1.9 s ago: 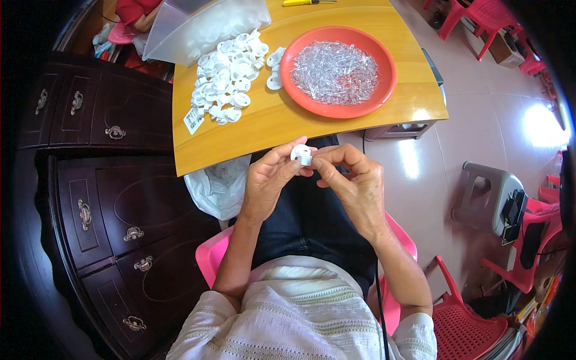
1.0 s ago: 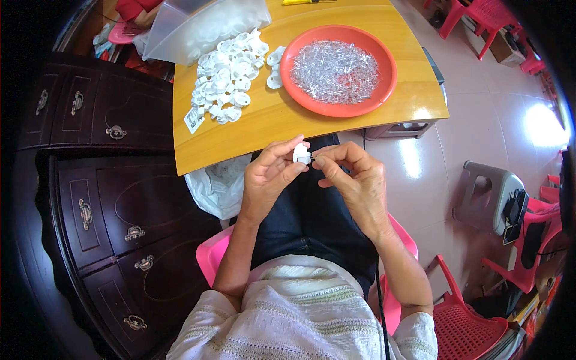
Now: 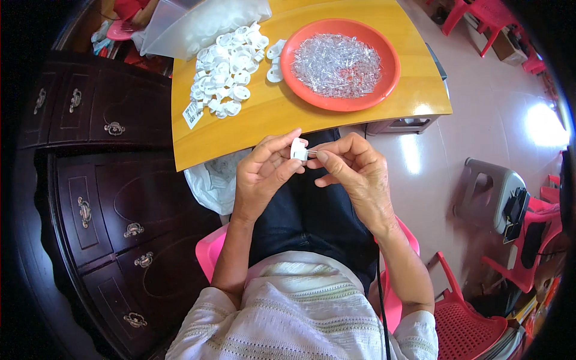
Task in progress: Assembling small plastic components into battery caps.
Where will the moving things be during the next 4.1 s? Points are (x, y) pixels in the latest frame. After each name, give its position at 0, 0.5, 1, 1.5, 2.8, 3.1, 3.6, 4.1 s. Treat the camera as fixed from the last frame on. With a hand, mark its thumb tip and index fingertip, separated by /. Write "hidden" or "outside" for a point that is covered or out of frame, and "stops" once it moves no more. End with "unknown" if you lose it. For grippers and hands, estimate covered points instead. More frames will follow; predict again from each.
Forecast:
white plastic battery cap: (299, 151) (299, 152) (300, 151) (305, 157) (245, 74) hidden hidden hidden
left hand: (297, 164)/(295, 131) (297, 162)/(298, 132) (298, 163)/(299, 133) (303, 173)/(299, 137) (252, 87)/(249, 58) (183, 5)/outside (211, 127)/(185, 104) (224, 101)/(215, 84)
right hand: (324, 152)/(320, 152) (320, 159)/(322, 156) (320, 158)/(321, 156) (321, 156)/(318, 154) (336, 143)/(326, 140) (325, 154)/(320, 151) (323, 150)/(319, 148) (336, 134)/(332, 135)

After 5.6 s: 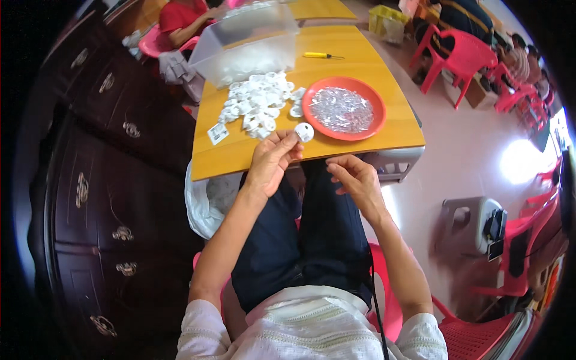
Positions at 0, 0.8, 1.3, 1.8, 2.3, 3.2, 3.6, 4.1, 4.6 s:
white plastic battery cap: (304, 132) (373, 157) (362, 162) (320, 160) (325, 165) (316, 195) (319, 186) (310, 152) (314, 124)
small metal pin: hidden hidden hidden hidden hidden hidden hidden (341, 102) (328, 115)
left hand: (291, 135)/(295, 134) (369, 153)/(369, 146) (352, 169)/(354, 159) (310, 164)/(313, 157) (317, 167)/(320, 164) (308, 195)/(311, 191) (312, 184)/(317, 182) (302, 150)/(309, 151) (306, 122)/(314, 120)
right hand: (334, 165)/(329, 163) (376, 158)/(376, 154) (371, 164)/(368, 160) (356, 150)/(365, 135) (358, 144)/(367, 131) (345, 123)/(349, 121) (347, 111)/(347, 107) (346, 103)/(345, 99) (334, 112)/(331, 108)

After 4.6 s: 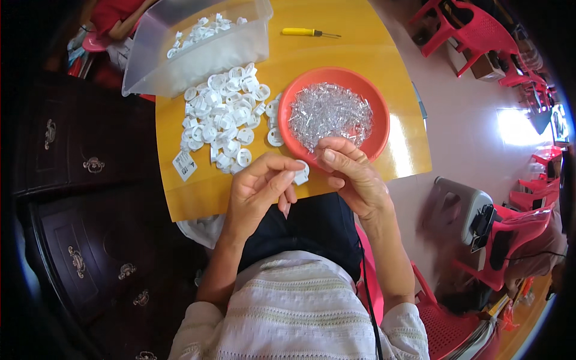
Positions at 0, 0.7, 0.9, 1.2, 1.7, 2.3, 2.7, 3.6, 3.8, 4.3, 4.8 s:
white plastic battery cap: (300, 173) (301, 179) (296, 180) (293, 180) (292, 163) (296, 163) (297, 165) (301, 169) (302, 170) (304, 173) (309, 180)
small metal pin: (318, 152) (306, 165) (301, 170) (297, 170) (304, 169) (308, 168) (310, 171) (313, 175) (314, 175) (315, 176) (316, 180)
left hand: (289, 173)/(300, 164) (289, 172)/(297, 169) (291, 173)/(294, 169) (288, 174)/(291, 170) (288, 172)/(288, 149) (292, 173)/(293, 149) (294, 175)/(296, 149) (300, 182)/(303, 150) (301, 182)/(303, 153) (301, 183)/(306, 157) (305, 194)/(307, 159)
right hand: (327, 150)/(322, 137) (311, 166)/(302, 156) (309, 171)/(303, 161) (308, 172)/(305, 168) (309, 174)/(310, 170) (311, 175)/(312, 171) (316, 175)/(317, 172) (320, 178)/(321, 177) (320, 179)/(320, 177) (325, 178)/(323, 177) (327, 177)/(324, 177)

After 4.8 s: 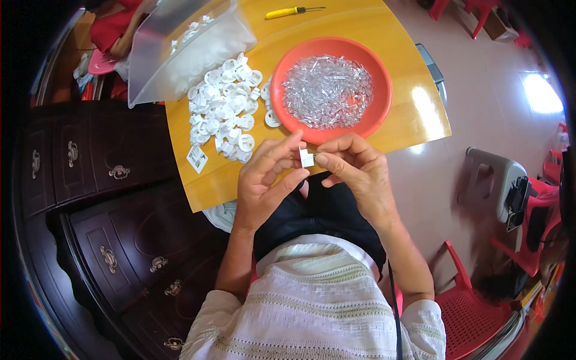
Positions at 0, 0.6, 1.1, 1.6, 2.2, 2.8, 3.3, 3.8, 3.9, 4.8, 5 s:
white plastic battery cap: (306, 158) (305, 166) (155, 46) hidden hidden hidden hidden hidden hidden hidden hidden
white plastic battery cap: (273, 119) (273, 119) (273, 119) (273, 119) (267, 120) (272, 136) (282, 145) (281, 155) (281, 157) (279, 174) (288, 166)
small metal pin: hidden hidden hidden hidden hidden (316, 108) (297, 129) (300, 143) (301, 146) (306, 171) (312, 167)
left hand: (304, 173)/(300, 137) (303, 181)/(302, 158) (162, 53)/(151, 37) (284, 144)/(276, 115) (275, 127)/(268, 108) (279, 147)/(273, 119) (284, 140)/(290, 130) (295, 151)/(289, 142) (294, 151)/(288, 143) (295, 181)/(299, 159) (300, 179)/(298, 146)
right hand: (324, 153)/(323, 153) (316, 165)/(317, 164) (347, 127)/(356, 109) (337, 120)/(341, 114) (340, 113)/(339, 106) (322, 105)/(318, 100) (306, 126)/(295, 121) (304, 142)/(301, 137) (303, 140)/(300, 136) (315, 173)/(317, 168) (322, 168)/(320, 163)

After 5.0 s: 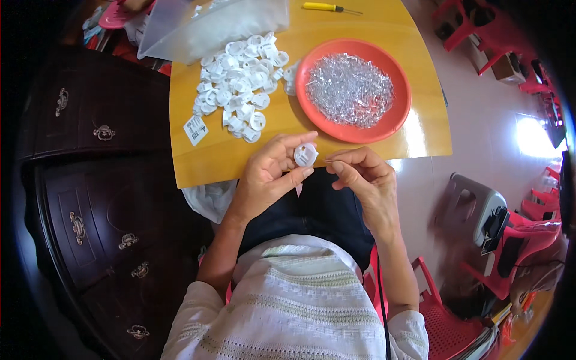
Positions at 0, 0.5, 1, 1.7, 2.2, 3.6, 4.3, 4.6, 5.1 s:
white plastic battery cap: (306, 155) (324, 161) (327, 162) (324, 160) (323, 165) (332, 166) (329, 166) (330, 167) (334, 171)
small metal pin: (327, 161) (336, 166) (334, 166) (328, 169) (330, 170) (334, 169) stops
left hand: (311, 171)/(316, 138) (321, 178)/(319, 149) (317, 176)/(315, 149) (312, 174)/(310, 148) (311, 177)/(311, 150) (319, 181)/(319, 155) (317, 182)/(316, 155) (317, 183)/(316, 157) (321, 186)/(322, 160)
right hand: (338, 164)/(335, 159) (348, 168)/(344, 166) (344, 171)/(339, 168) (338, 172)/(333, 169) (337, 173)/(335, 170) (341, 170)/(337, 168) (342, 171)/(338, 169) stops

